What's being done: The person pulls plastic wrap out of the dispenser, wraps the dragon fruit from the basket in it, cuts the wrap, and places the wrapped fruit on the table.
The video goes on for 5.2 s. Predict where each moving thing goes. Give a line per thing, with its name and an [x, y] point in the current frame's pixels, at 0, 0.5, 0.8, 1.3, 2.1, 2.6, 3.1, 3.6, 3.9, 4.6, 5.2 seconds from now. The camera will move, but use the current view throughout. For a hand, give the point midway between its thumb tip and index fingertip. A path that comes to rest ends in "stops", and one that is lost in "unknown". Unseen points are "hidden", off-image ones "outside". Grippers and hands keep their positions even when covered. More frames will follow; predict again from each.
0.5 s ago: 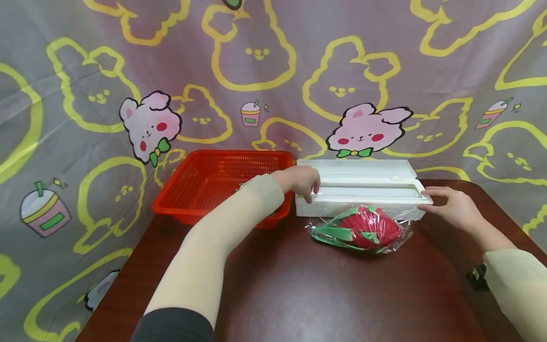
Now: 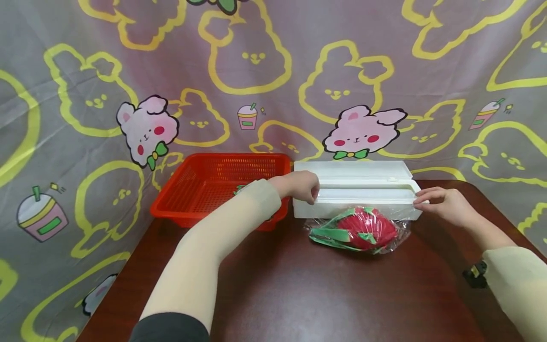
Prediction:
left hand: [313, 202] [336, 212] [350, 227] [355, 231] [350, 219] [350, 220] [354, 214] [357, 215] [360, 216] [364, 220] [365, 221]
right hand: [415, 205] [412, 207] [403, 213] [380, 229] [390, 216] [387, 209] [378, 206] [374, 205] [371, 209] [373, 208] [384, 221]

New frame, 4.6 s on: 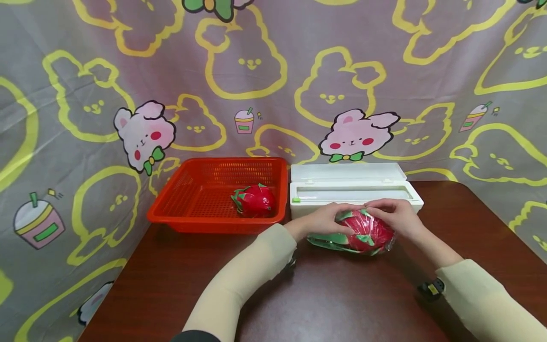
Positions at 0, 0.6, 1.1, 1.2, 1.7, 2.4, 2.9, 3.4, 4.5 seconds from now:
left hand: [360, 221] [361, 222] [361, 222] [359, 222] [354, 213] [365, 236] [364, 234] [364, 234] [322, 245]
right hand: [368, 209] [380, 221] [378, 225] [377, 224] [376, 221] [390, 215] [388, 223] [387, 221] [389, 233]

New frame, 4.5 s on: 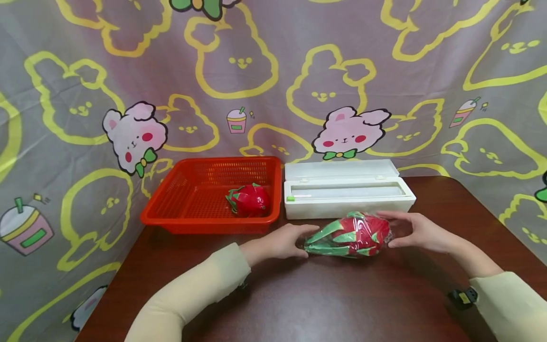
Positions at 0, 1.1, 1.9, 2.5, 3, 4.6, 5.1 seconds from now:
dragon fruit with long green leaves: [354, 236] [353, 235] [345, 236] [345, 238] [370, 235] [468, 240] [472, 240]
sheet of clear plastic wrap: [354, 236] [353, 235] [346, 235] [346, 237] [371, 234] [467, 240] [471, 241]
left hand: [317, 243] [302, 239] [283, 244] [277, 246] [282, 246] [299, 241] [303, 238]
right hand: [382, 229] [375, 225] [355, 234] [355, 236] [380, 234] [482, 240] unknown

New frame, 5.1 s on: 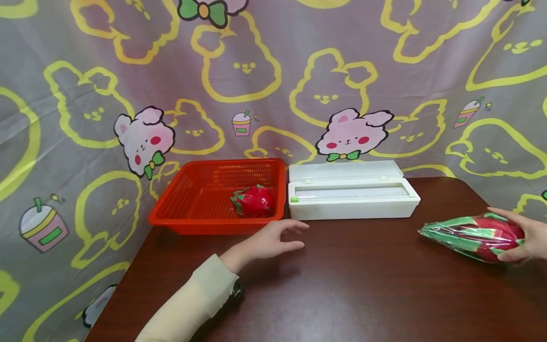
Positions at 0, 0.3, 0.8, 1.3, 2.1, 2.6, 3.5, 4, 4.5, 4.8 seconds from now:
sheet of clear plastic wrap: hidden hidden hidden hidden [351, 194] [352, 193] [351, 189] [353, 186] [353, 182] [354, 181]
left hand: [306, 238] [313, 232] [324, 208] [314, 197] [310, 198] [308, 195] [308, 189] [309, 183] [308, 175] [308, 172]

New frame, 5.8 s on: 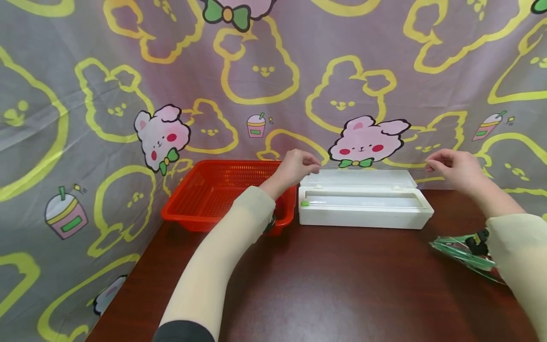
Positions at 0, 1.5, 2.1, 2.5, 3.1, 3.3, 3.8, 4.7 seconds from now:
sheet of clear plastic wrap: [369, 181] [377, 166] [381, 158] [382, 155] [383, 147] [383, 143] [384, 138] [391, 128]
left hand: [321, 168] [325, 137] [329, 120] [331, 114] [330, 97] [331, 91] [330, 79] [334, 61]
right hand: [427, 164] [450, 132] [464, 120] [464, 113] [471, 93] [475, 85] [480, 74] [503, 55]

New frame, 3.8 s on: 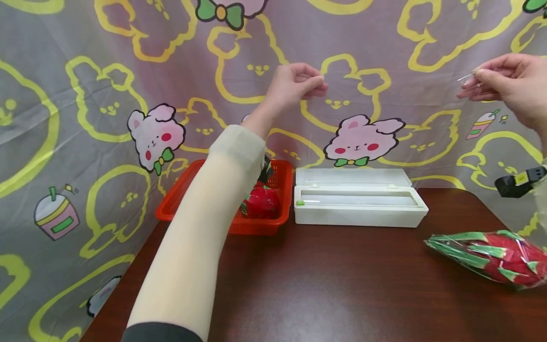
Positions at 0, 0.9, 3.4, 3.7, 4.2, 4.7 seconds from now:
sheet of clear plastic wrap: [379, 137] [385, 127] [410, 219] [396, 245] [385, 258] [376, 271]
left hand: [324, 78] [328, 59] [326, 205] [326, 228] [326, 270] [321, 314]
right hand: [473, 73] [495, 53] [523, 202] [494, 236] [479, 280] [454, 317]

